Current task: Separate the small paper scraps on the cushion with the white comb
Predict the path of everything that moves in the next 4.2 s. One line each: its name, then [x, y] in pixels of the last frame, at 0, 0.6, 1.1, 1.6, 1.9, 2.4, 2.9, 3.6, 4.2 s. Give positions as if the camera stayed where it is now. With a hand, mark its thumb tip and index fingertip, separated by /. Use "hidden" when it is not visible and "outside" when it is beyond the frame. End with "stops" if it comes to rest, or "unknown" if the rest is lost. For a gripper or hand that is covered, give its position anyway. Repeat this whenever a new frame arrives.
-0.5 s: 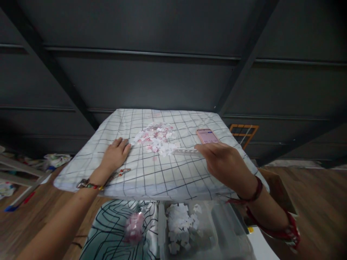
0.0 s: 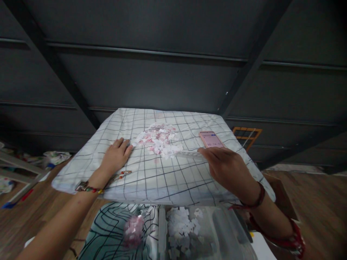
white comb: [188, 153] [186, 159] [186, 156] [189, 161] [191, 159] [213, 182] [208, 181] [207, 187] [177, 163]
right hand: [214, 157]/[199, 155] [212, 159]/[196, 159] [213, 160]/[197, 157] [216, 161]/[201, 160] [219, 160]/[204, 158] [250, 185]/[231, 182] [242, 178]/[225, 176] [243, 190]/[223, 188] [202, 164]/[187, 164]

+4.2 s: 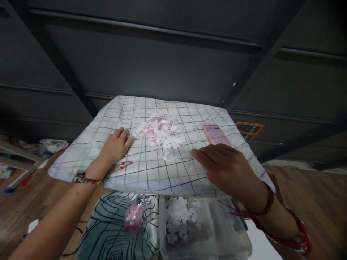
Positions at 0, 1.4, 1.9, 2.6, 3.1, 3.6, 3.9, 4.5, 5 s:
white comb: [182, 155] [199, 174] [204, 181] [202, 151] [200, 147] [192, 153] [189, 151] [185, 154] [172, 148]
right hand: [209, 157]/[192, 156] [235, 169]/[215, 170] [244, 176]/[223, 176] [225, 153]/[215, 149] [227, 152]/[215, 148] [218, 152]/[203, 150] [216, 153]/[201, 151] [214, 156]/[194, 155] [193, 141]/[189, 150]

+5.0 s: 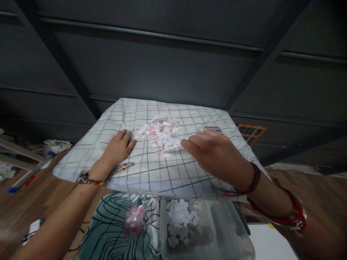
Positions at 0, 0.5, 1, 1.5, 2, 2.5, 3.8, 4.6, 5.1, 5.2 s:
white comb: [175, 150] [178, 150] [179, 151] [177, 152] [179, 151] [181, 151] [182, 161] [174, 158] stops
right hand: [195, 143]/[191, 152] [205, 149]/[192, 153] [207, 148]/[193, 151] [204, 149]/[190, 154] [207, 149]/[192, 152] [208, 148]/[194, 150] [207, 162]/[192, 163] [199, 158]/[185, 157] [200, 159]/[186, 160] [202, 159]/[186, 158]

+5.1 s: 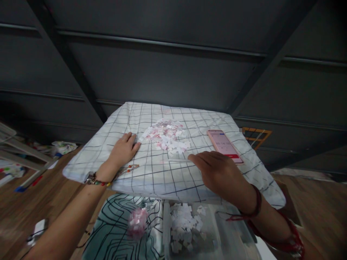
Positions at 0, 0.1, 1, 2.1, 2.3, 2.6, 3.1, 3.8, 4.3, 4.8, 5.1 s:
white comb: [179, 160] [181, 161] [195, 158] [178, 169] [195, 162] [188, 167] [156, 180] [183, 156] [193, 150] [192, 155] [193, 163]
right hand: [204, 162]/[190, 162] [207, 162]/[191, 161] [220, 158]/[206, 156] [205, 177]/[189, 170] [217, 170]/[207, 162] [213, 180]/[198, 170] [183, 193]/[168, 184] [208, 161]/[198, 155] [215, 152]/[203, 151] [217, 155]/[201, 156] [222, 163]/[206, 161]

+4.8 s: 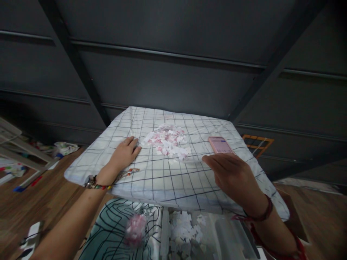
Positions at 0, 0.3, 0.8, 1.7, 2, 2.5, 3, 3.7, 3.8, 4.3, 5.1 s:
white comb: [193, 162] [194, 170] [191, 163] [193, 165] [202, 171] [204, 171] [201, 162] [204, 171] [204, 173] [207, 180] [213, 195]
left hand: [140, 147]/[139, 141] [140, 147]/[139, 141] [140, 147]/[138, 141] [140, 147]/[139, 141] [140, 147]/[138, 141] [140, 145]/[141, 138] [157, 156]/[159, 148] [162, 170]/[166, 152] [162, 172]/[167, 156] [160, 170]/[161, 166] [158, 168]/[162, 165]
right hand: [218, 163]/[202, 163] [223, 172]/[207, 169] [216, 165]/[201, 163] [218, 166]/[204, 164] [236, 176]/[219, 172] [237, 175]/[220, 171] [226, 164]/[214, 162] [233, 173]/[218, 172] [235, 176]/[219, 175] [239, 181]/[221, 180] [254, 193]/[234, 192]

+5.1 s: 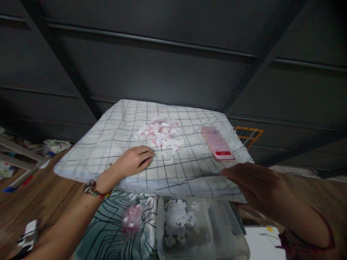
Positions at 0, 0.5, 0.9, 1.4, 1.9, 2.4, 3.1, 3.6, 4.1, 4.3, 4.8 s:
white comb: [203, 181] [206, 186] [205, 176] [176, 150] [185, 142] [190, 154] [165, 160] [162, 166] [169, 163] [160, 165] [152, 178]
left hand: [151, 160]/[155, 157] [151, 159]/[156, 157] [151, 159]/[155, 156] [150, 158]/[154, 156] [150, 158]/[154, 156] [150, 158]/[154, 157] [138, 151]/[141, 148] [137, 150]/[137, 141] stops
right hand: [239, 177]/[221, 177] [243, 183]/[224, 183] [238, 173]/[223, 172] [200, 150]/[189, 152] [205, 143]/[194, 141] [214, 156]/[202, 153] [194, 162]/[180, 163] [190, 168]/[176, 169] [197, 169]/[181, 167] [189, 169]/[174, 168] [179, 179]/[165, 181]

